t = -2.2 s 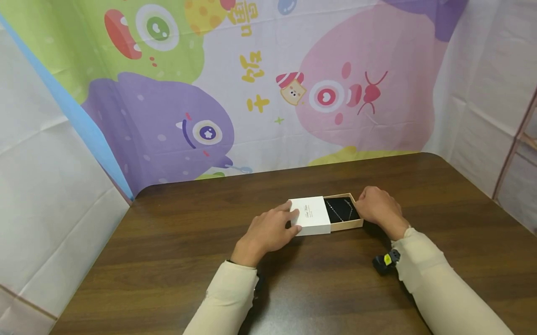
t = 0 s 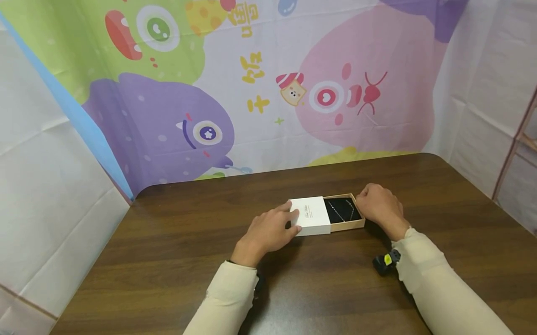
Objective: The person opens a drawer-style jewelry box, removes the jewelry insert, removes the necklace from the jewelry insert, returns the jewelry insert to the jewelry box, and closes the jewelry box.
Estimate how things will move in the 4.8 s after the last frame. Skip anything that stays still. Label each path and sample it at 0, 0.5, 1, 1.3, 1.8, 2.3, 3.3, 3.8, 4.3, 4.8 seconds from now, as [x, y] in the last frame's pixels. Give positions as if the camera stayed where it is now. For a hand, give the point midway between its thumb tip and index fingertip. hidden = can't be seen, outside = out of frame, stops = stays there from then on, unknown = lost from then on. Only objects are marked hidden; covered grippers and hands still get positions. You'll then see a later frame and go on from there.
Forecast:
right hand: [356, 200] [354, 197] [349, 198] [348, 200] [347, 206] [343, 211] [344, 214] stops

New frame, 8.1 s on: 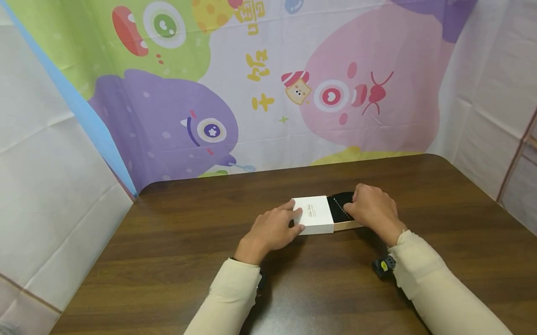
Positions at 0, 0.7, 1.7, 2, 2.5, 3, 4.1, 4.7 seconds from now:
black foam jewelry insert: [340, 207] [340, 205] [341, 202] [341, 200] [341, 197] [340, 195] [341, 191] [339, 188]
silver pendant necklace: [341, 207] [341, 204] [343, 202] [343, 202] [343, 200] [342, 200] [342, 195] [341, 193]
right hand: [348, 204] [347, 201] [346, 193] [345, 190] [345, 188] [345, 187] [347, 182] [345, 182]

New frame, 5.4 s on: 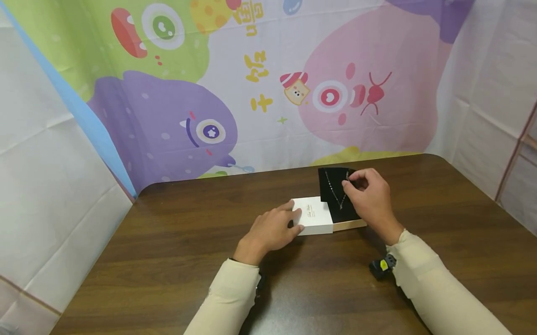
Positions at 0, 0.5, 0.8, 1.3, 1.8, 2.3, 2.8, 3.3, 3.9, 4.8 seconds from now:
black foam jewelry insert: [335, 186] [335, 184] [339, 184] [337, 189] [332, 188] [335, 188] [332, 188] [330, 185] [325, 183] [321, 182]
silver pendant necklace: [338, 192] [337, 189] [342, 190] [341, 194] [335, 193] [337, 195] [332, 195] [329, 193] [325, 190] [320, 192]

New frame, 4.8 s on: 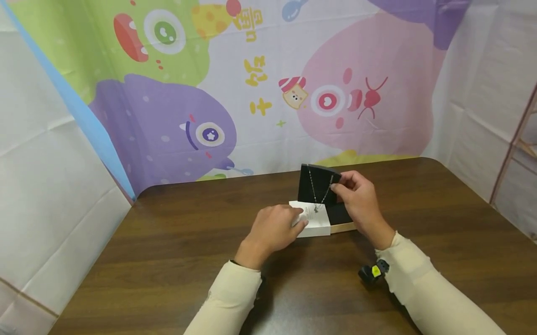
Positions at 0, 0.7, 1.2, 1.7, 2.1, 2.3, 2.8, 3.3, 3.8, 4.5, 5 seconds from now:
black foam jewelry insert: [319, 184] [314, 186] [312, 188] [310, 188] [309, 188] [309, 188] [310, 189] [311, 190] [312, 191] [310, 195] [311, 200]
silver pendant necklace: [318, 194] [314, 195] [312, 197] [309, 198] [309, 198] [309, 198] [310, 198] [311, 199] [310, 198] [307, 195] [300, 192]
left hand: [300, 214] [304, 214] [304, 217] [306, 216] [306, 216] [305, 218] [304, 219] [302, 219] [301, 215] [294, 208] [285, 200]
right hand: [328, 183] [324, 185] [322, 186] [320, 186] stops

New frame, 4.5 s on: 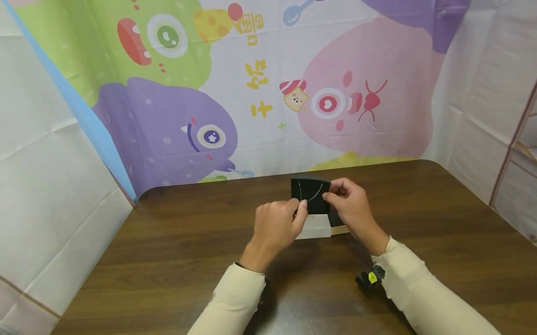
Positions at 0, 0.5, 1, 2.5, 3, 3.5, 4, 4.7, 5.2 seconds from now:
black foam jewelry insert: [310, 196] [311, 202] [313, 206] [316, 214] stops
silver pendant necklace: [307, 196] [301, 193] [297, 194] [294, 192] [293, 196] stops
left hand: [294, 209] [286, 201] [279, 199] [279, 194] [278, 193] [276, 193] [275, 197] [274, 200] [273, 201]

